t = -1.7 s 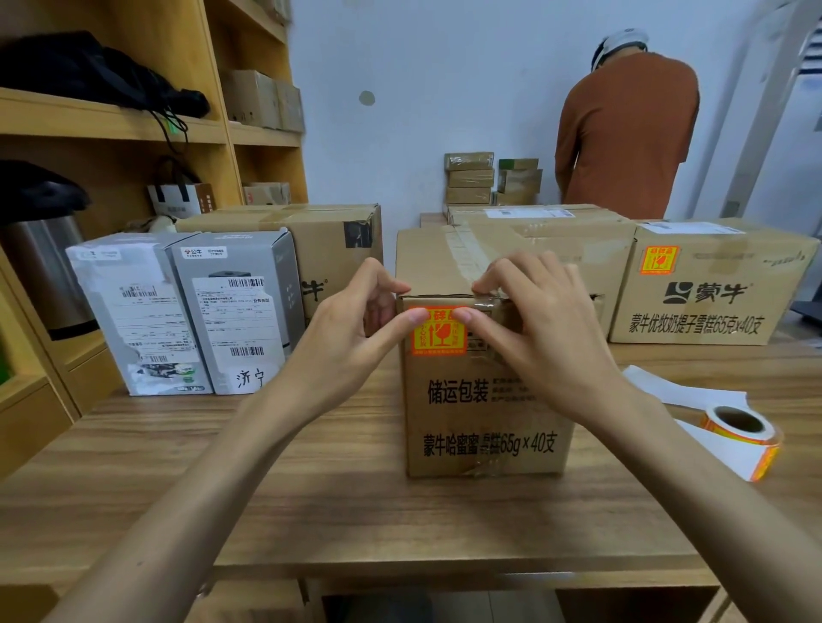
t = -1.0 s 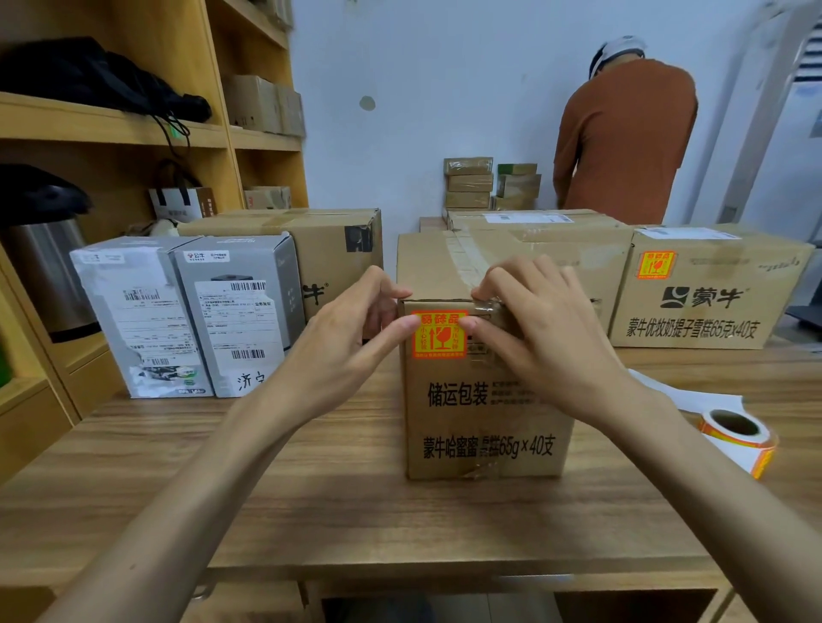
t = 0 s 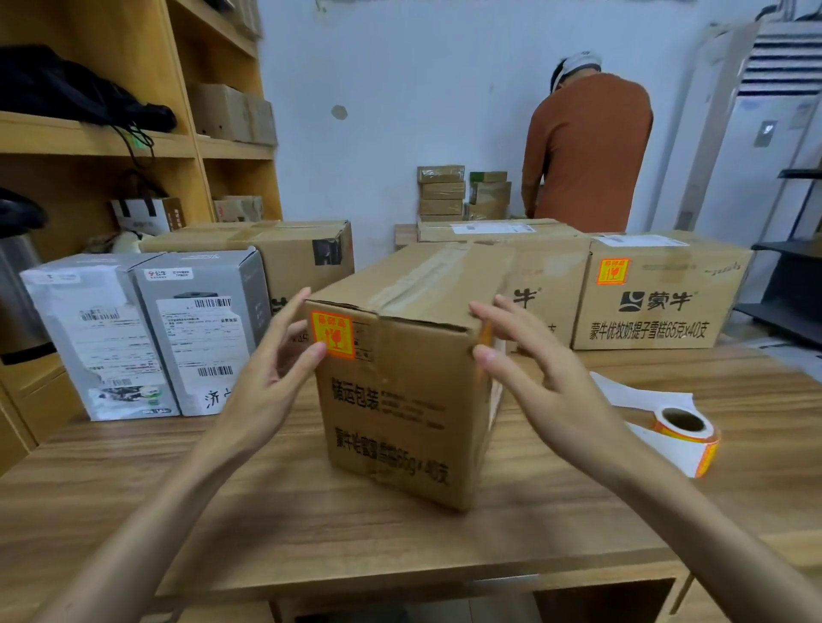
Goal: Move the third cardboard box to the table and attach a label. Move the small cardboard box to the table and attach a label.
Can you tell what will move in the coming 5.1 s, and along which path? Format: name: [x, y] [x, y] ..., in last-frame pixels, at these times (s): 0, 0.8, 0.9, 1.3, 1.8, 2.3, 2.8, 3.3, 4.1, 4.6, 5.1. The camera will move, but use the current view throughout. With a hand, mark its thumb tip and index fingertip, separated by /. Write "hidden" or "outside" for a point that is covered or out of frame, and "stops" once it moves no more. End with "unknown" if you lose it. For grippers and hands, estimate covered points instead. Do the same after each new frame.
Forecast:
brown cardboard box with shipping label on its side: [414, 372] [417, 361] [425, 361] [457, 351] [565, 187] [673, 132] [705, 150] [693, 174] [687, 177] stops
small gray box with handwritten note: [208, 333] [208, 333] [208, 333] [208, 333] [208, 333] [208, 333] [208, 333] [208, 333] [208, 333] [208, 333] [231, 336]
left hand: [322, 345]/[309, 285] [396, 420]/[316, 343] [379, 415]/[317, 345] [371, 387]/[331, 335] [456, 198]/[430, 150] [578, 146]/[564, 107] [629, 158]/[612, 128] [627, 178]/[605, 149] [527, 214]/[511, 200] [286, 270]/[275, 246] [135, 297]/[123, 260]
right hand: [480, 352]/[466, 302] [515, 259]/[507, 278] [527, 270]/[516, 285] [539, 329]/[543, 301] [658, 167]/[669, 154] [764, 105]/[770, 103] [790, 129]/[792, 125] [767, 162]/[770, 153] [643, 196]/[645, 209] [391, 268]/[405, 261] [217, 292]/[238, 253]

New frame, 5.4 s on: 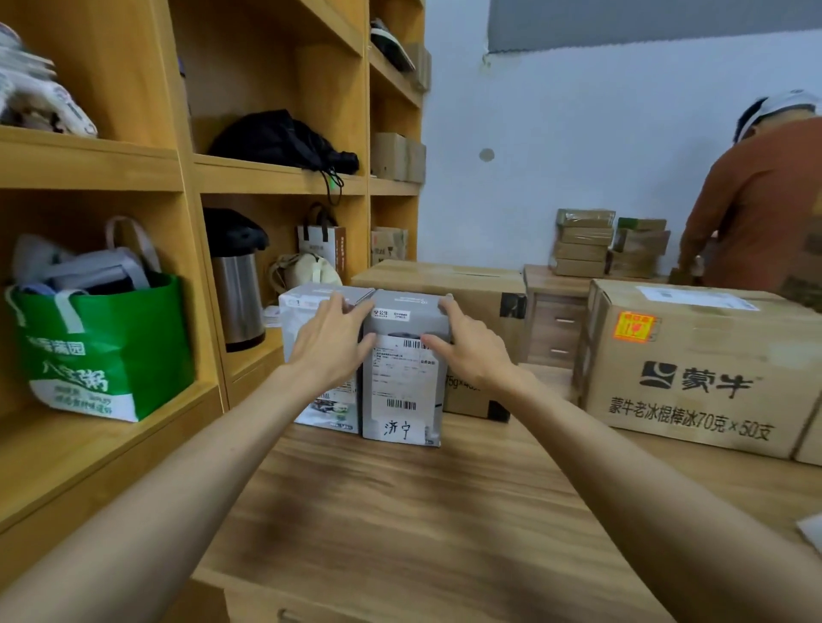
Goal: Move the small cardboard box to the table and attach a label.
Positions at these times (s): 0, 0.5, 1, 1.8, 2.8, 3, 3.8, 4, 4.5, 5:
small gray box with handwritten note: [406, 369] [512, 386] [696, 456] [719, 463] [717, 483] [705, 518] [690, 560] stops
roll of orange fragile stickers: [812, 530] [812, 530] [812, 530] [812, 530] [812, 530] [812, 530] [812, 530] [812, 530] outside outside
left hand: [373, 332]/[370, 301] [479, 329]/[468, 285] [698, 392]/[679, 376] [720, 444]/[670, 343] [665, 382]/[627, 347] [645, 413]/[615, 396] [699, 433]/[688, 418] outside outside outside
right hand: [423, 334]/[439, 307] [517, 323]/[548, 291] [754, 354]/[755, 348] [769, 449]/[771, 391] [766, 424]/[743, 398] [731, 448]/[709, 441] [808, 493]/outside outside outside outside

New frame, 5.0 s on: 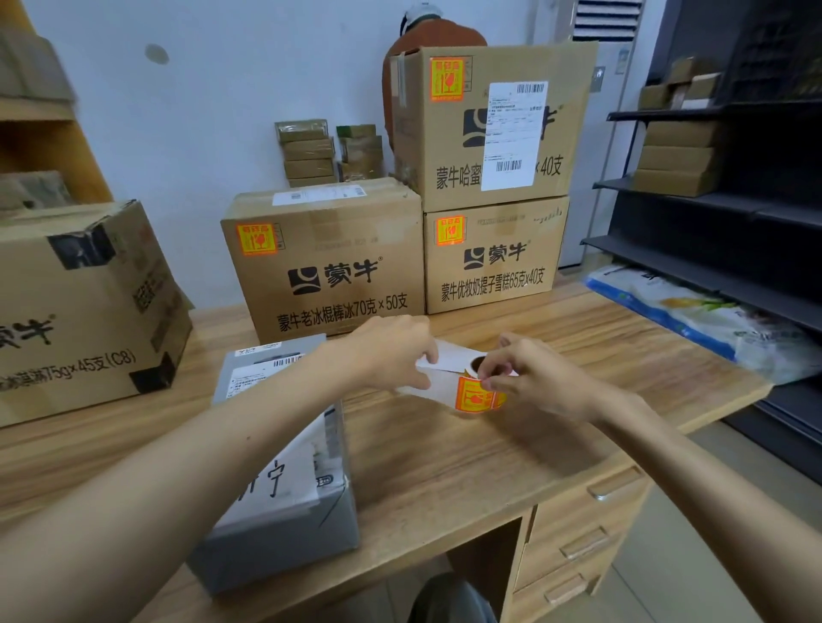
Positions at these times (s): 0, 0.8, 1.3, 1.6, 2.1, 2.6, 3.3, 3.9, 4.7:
roll of orange fragile stickers: [485, 385] [480, 384] [480, 381] [483, 383] [474, 380] [451, 376] stops
orange fragile sticker: [478, 394] [476, 400] [471, 397] [479, 399] [498, 388] [492, 337] [309, 301] [241, 330] [247, 355]
left hand: [431, 374]/[434, 360] [454, 381]/[461, 384] [460, 382]/[471, 385] [457, 375]/[466, 378] [439, 367]/[443, 374] [456, 318]/[452, 330] [299, 306]/[297, 324] [226, 325]/[229, 342] [236, 354]/[231, 369]
right hand: [483, 385]/[480, 384] [461, 389]/[479, 391] [467, 387]/[472, 393] [476, 387]/[478, 394] [519, 383]/[523, 396] [507, 345]/[518, 356] [334, 304]/[353, 318] [258, 317]/[260, 329] [252, 344]/[263, 353]

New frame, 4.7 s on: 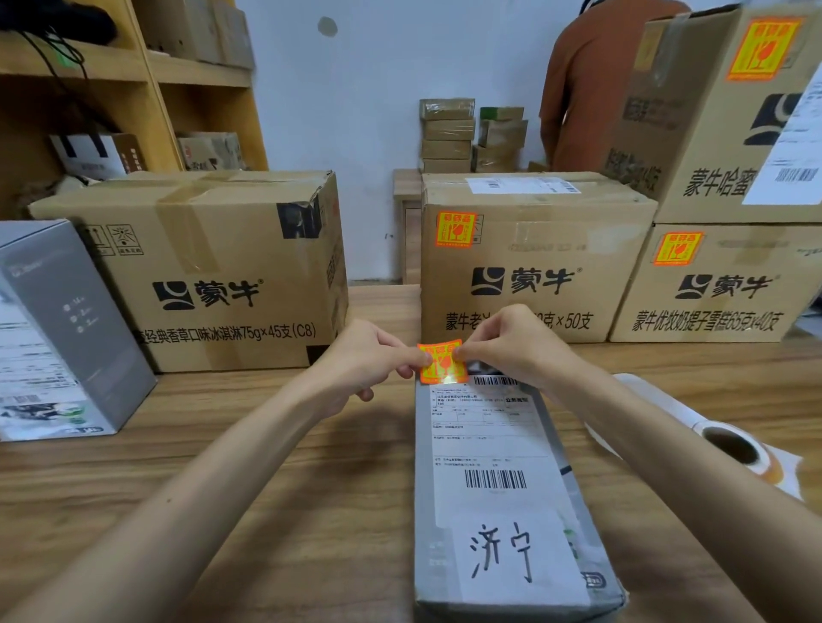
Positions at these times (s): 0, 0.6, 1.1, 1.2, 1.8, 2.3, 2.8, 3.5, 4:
small gray box with handwritten note: [501, 488] [501, 488] [501, 488] [501, 488] [504, 488] [503, 491] [500, 404] [487, 377] [504, 380]
orange fragile sticker: [442, 362] [442, 368] [442, 371] [439, 371] [438, 372] [438, 372] [452, 277] hidden hidden
left hand: [431, 359]/[423, 374] [437, 362]/[420, 357] [429, 351]/[427, 362] [435, 349]/[432, 361] [432, 375]/[428, 369] [415, 356]/[417, 379] [430, 275]/[415, 239] [473, 335]/[447, 264] [550, 320]/[531, 266]
right hand: [449, 351]/[460, 364] [450, 360]/[473, 355] [455, 349]/[466, 358] [452, 349]/[467, 354] [447, 373]/[468, 364] [463, 362]/[497, 343] [487, 306]/[525, 231] [510, 338]/[535, 234] [637, 371]/[630, 368]

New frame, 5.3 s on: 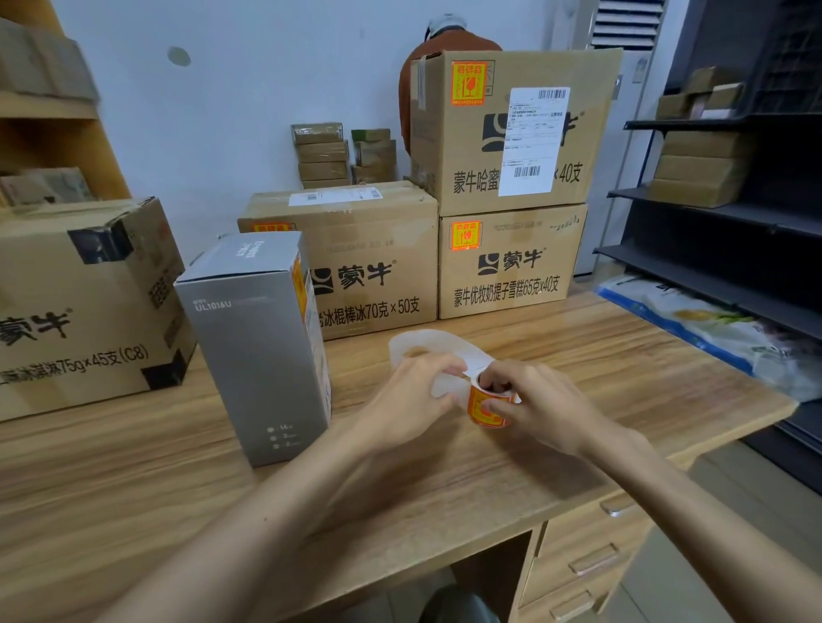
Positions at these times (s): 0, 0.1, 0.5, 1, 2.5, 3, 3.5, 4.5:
orange fragile sticker: [487, 409] [487, 409] [482, 409] [478, 418] [477, 415] [478, 418] [478, 417] [526, 408]
left hand: [454, 394]/[465, 368] [459, 393]/[467, 383] [459, 389]/[461, 398] [463, 406]/[466, 412] [471, 414]/[475, 414] [470, 408]/[481, 409] [460, 401]/[468, 406] [450, 394]/[458, 394]
right hand: [486, 404]/[484, 390] [487, 405]/[486, 391] [478, 403]/[496, 381] [468, 423]/[485, 424] [473, 417]/[475, 423] [478, 416]/[477, 420] [488, 418]/[490, 428] [543, 404]/[546, 420]

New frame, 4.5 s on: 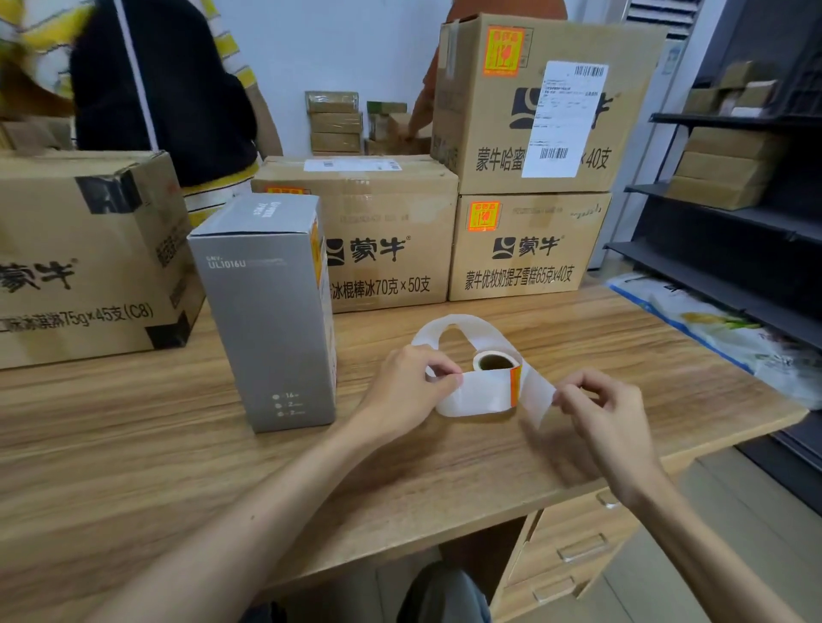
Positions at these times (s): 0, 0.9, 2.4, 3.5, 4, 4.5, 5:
orange fragile sticker: [537, 394] [399, 354] [231, 272] [235, 273] stops
left hand: [459, 375]/[467, 376] [386, 354]/[385, 369] [218, 269]/[206, 284] [221, 246]/[210, 241] [241, 292]/[207, 229] [219, 285]/[210, 231] [217, 263]/[208, 235]
right hand: [555, 392]/[557, 408] [403, 383]/[425, 388] [259, 263]/[273, 271] [255, 250]/[272, 235] [250, 291]/[269, 225] [265, 282]/[267, 228] [258, 272]/[268, 229]

